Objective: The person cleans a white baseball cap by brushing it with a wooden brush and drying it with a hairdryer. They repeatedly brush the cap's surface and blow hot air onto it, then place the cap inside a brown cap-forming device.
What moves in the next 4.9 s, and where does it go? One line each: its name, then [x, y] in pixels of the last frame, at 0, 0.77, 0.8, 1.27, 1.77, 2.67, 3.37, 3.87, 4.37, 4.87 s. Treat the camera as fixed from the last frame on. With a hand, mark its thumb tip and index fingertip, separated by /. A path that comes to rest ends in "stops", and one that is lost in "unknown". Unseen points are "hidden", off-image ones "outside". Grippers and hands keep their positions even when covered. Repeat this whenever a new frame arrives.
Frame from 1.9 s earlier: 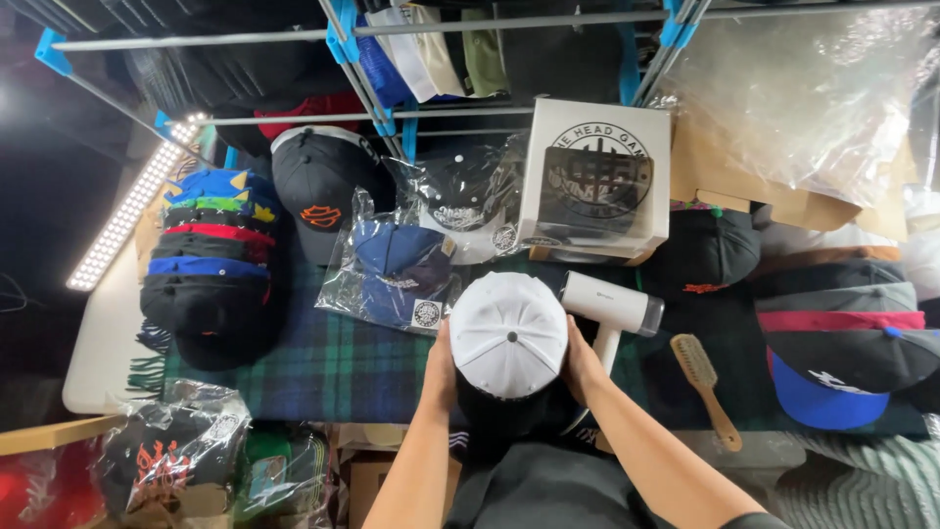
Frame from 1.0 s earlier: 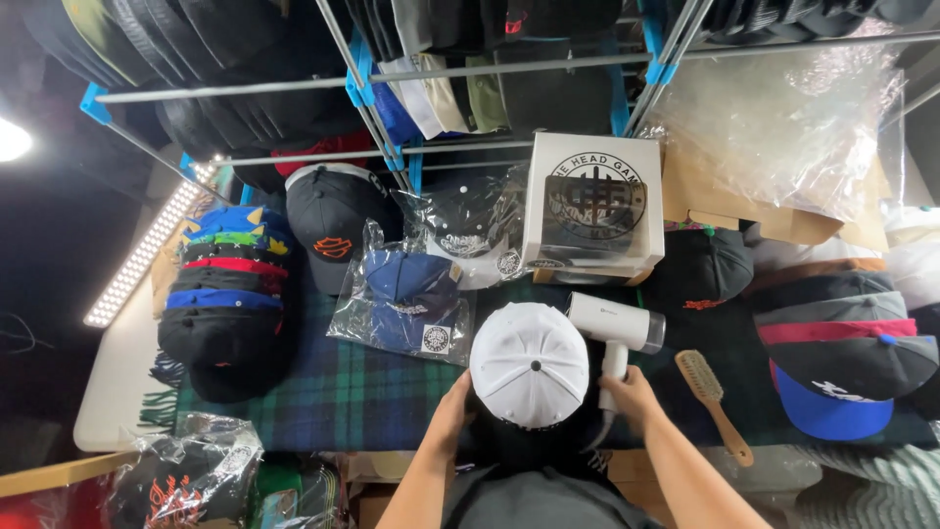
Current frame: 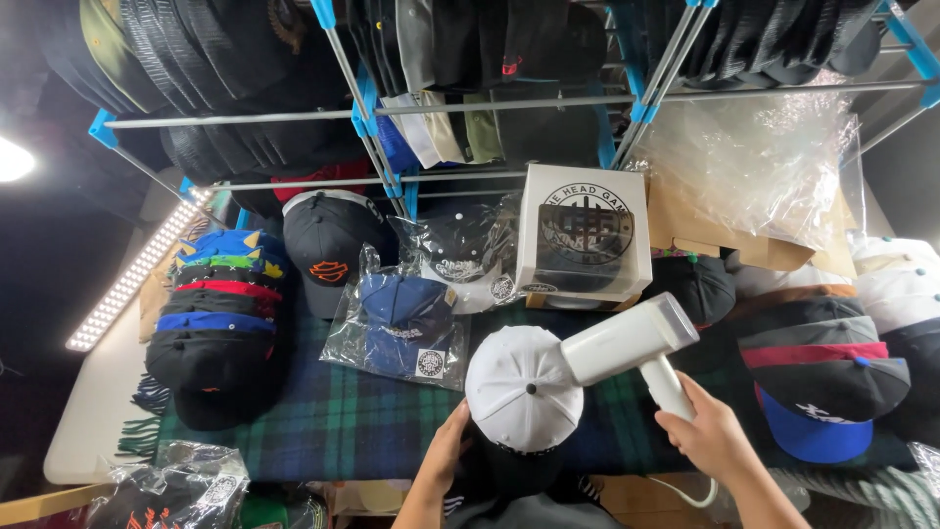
white hairdryer: [632, 344] [451, 329] [443, 335] [431, 354] [577, 305] [618, 501] [478, 506] [482, 433] [662, 370] [605, 341]
left hand: [464, 402]/[473, 392] [476, 427]/[470, 404] [477, 429]/[470, 405] [476, 433]/[468, 405] [476, 433]/[470, 406] [477, 431]/[479, 420] [475, 476]/[482, 464] [477, 472]/[483, 460] [474, 443]/[473, 438] [471, 389]/[460, 366]
right hand: [663, 418]/[668, 376] [521, 339]/[478, 306] [511, 341]/[469, 309] [502, 344]/[453, 332] [632, 358]/[614, 298] outside outside/[521, 515] [519, 477]/[525, 438] [662, 425]/[648, 426] [607, 384]/[605, 396]

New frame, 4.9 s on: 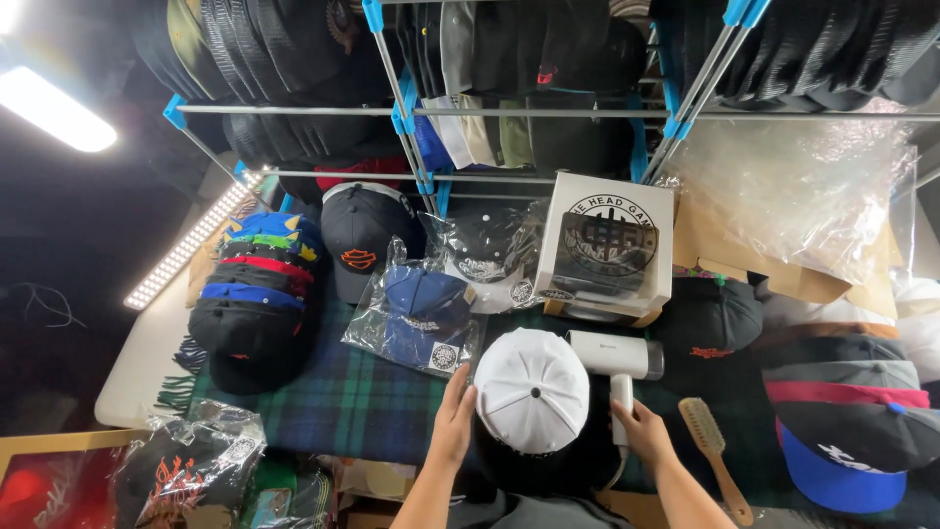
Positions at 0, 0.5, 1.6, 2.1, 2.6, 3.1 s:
left hand: [473, 388]/[467, 365] [526, 381]/[526, 355] [482, 347]/[502, 336] [474, 413]/[496, 414] [473, 424]/[503, 432] [478, 431]/[503, 439]
right hand: [612, 401]/[611, 413] [552, 384]/[552, 352] [572, 354]/[561, 339] [580, 428]/[572, 430] [568, 453]/[557, 443] [570, 450]/[561, 437]

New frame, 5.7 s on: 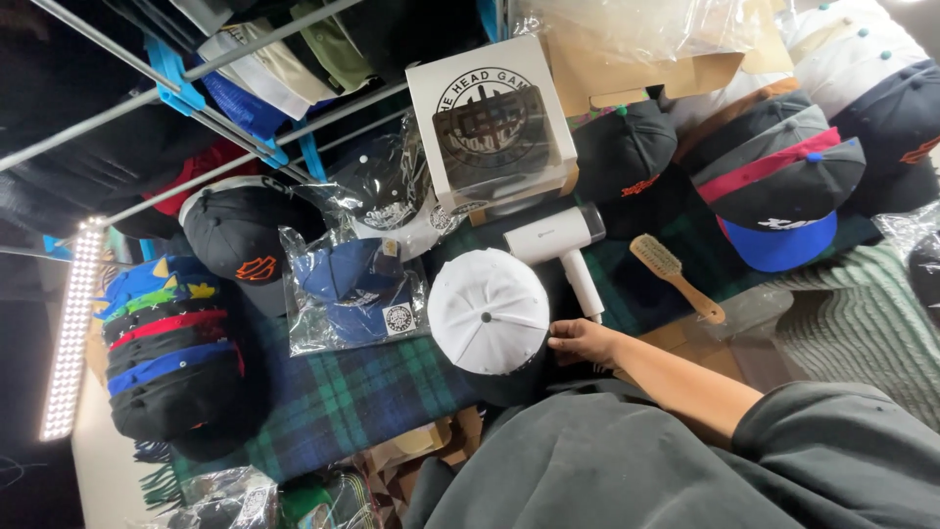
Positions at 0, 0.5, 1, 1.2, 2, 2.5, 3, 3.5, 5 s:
wooden brush: [674, 275] [674, 275] [670, 272] [672, 271] [546, 263] [483, 240] [428, 317] [444, 248] [493, 376]
right hand: [541, 341]/[544, 341] [545, 342]/[544, 340] [644, 283]/[637, 274] [676, 295]/[687, 261] [568, 282]/[551, 258] [514, 245]/[501, 248] [433, 278]/[422, 294] [452, 259]/[438, 247] [531, 382]/[510, 385]

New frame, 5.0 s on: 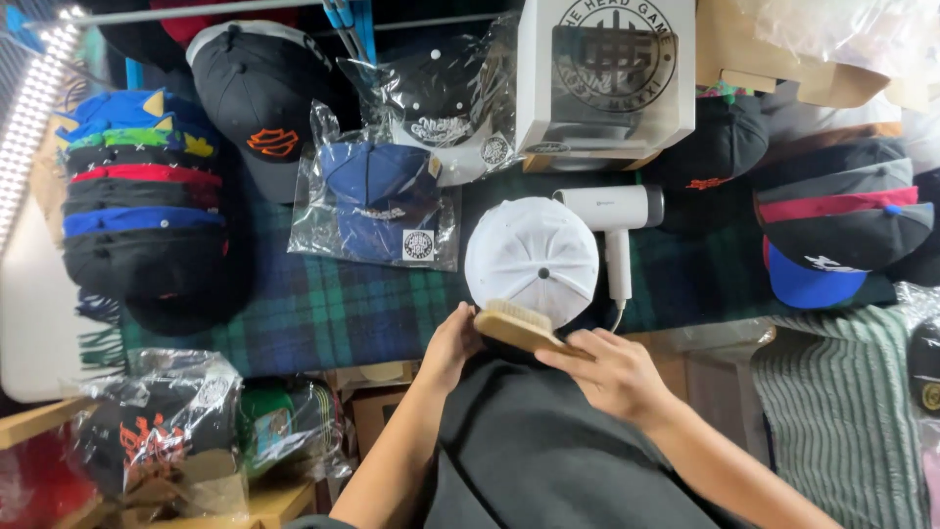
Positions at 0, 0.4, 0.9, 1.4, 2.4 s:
wooden brush: [529, 332] [549, 345] [622, 273] [608, 301] [438, 250]
left hand: [468, 303]/[485, 308] [479, 319]/[482, 313] [487, 324]/[482, 315] [563, 365]/[563, 345] [435, 282]/[435, 254]
right hand: [574, 349]/[552, 347] [600, 357]/[567, 358] [641, 310]/[638, 273] [598, 328]/[581, 323] [546, 236]/[543, 201]

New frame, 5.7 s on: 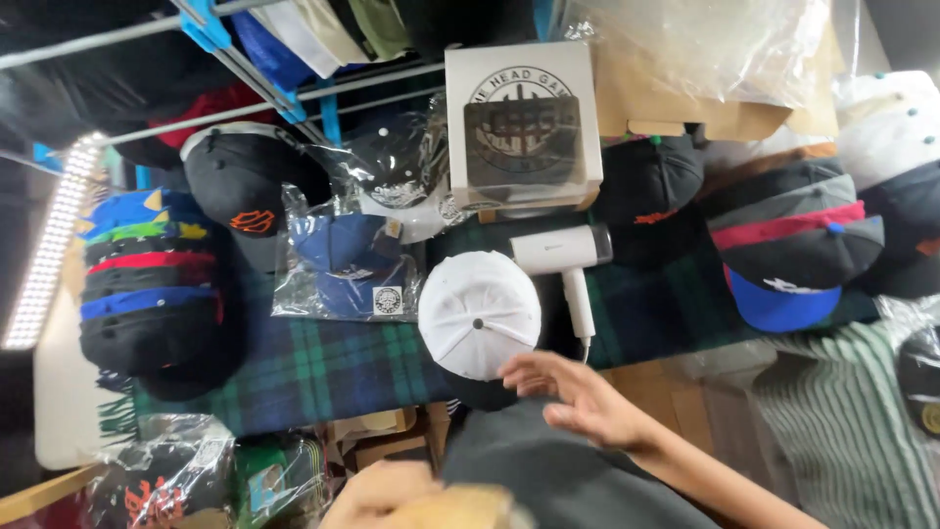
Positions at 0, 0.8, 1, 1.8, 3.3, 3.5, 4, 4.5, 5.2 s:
white baseball cap with black brim: [479, 323] [479, 323] [479, 323] [479, 323] [590, 361] [513, 340] [503, 352] [495, 351] [493, 349]
wooden brush: [458, 510] [643, 290] [644, 292] [604, 313] stops
left hand: [465, 486]/[478, 463] [423, 352]/[422, 336] [415, 344]/[408, 327] [413, 341]/[407, 319] [538, 422]/[526, 408] [464, 384]/[453, 371] [447, 361]/[432, 347] [465, 381]/[421, 352] [430, 335]/[412, 323]
right hand: [550, 402]/[511, 354] [655, 273]/[662, 257] [638, 293]/[651, 264] [564, 317]/[562, 286] [603, 282]/[596, 297] [539, 268]/[534, 273] [539, 289]/[527, 296] [553, 308]/[545, 321] [508, 322]/[514, 290]

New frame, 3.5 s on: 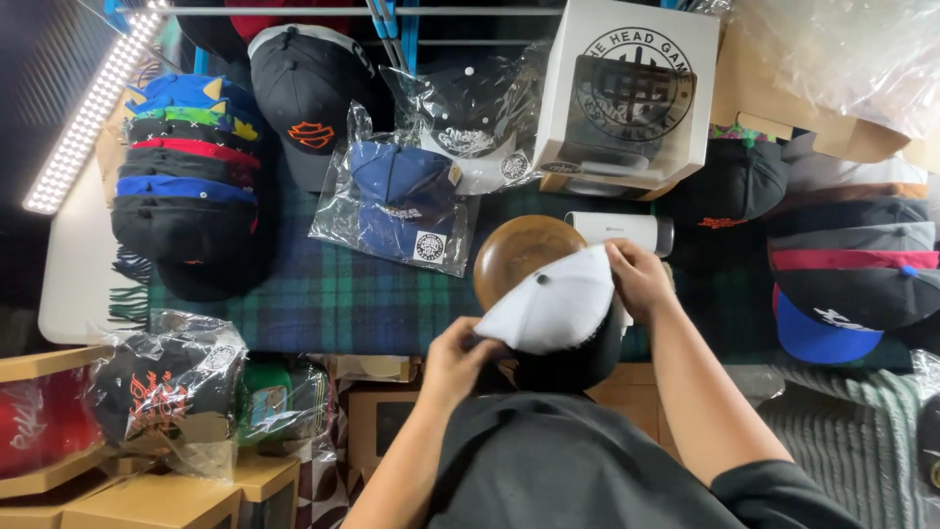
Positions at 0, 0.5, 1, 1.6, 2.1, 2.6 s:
white baseball cap with black brim: [555, 313] [544, 322] [540, 319] [540, 316] [512, 374] [397, 310]
left hand: [503, 344]/[494, 329] [491, 318]/[475, 302] [522, 337]/[468, 302] [491, 285]/[465, 272] [413, 329]/[455, 321] [336, 330]/[350, 318]
right hand: [605, 245]/[596, 250] [606, 265]/[588, 270] [614, 288]/[600, 299] [572, 290]/[577, 261] [565, 332]/[553, 338] [450, 278]/[449, 278]

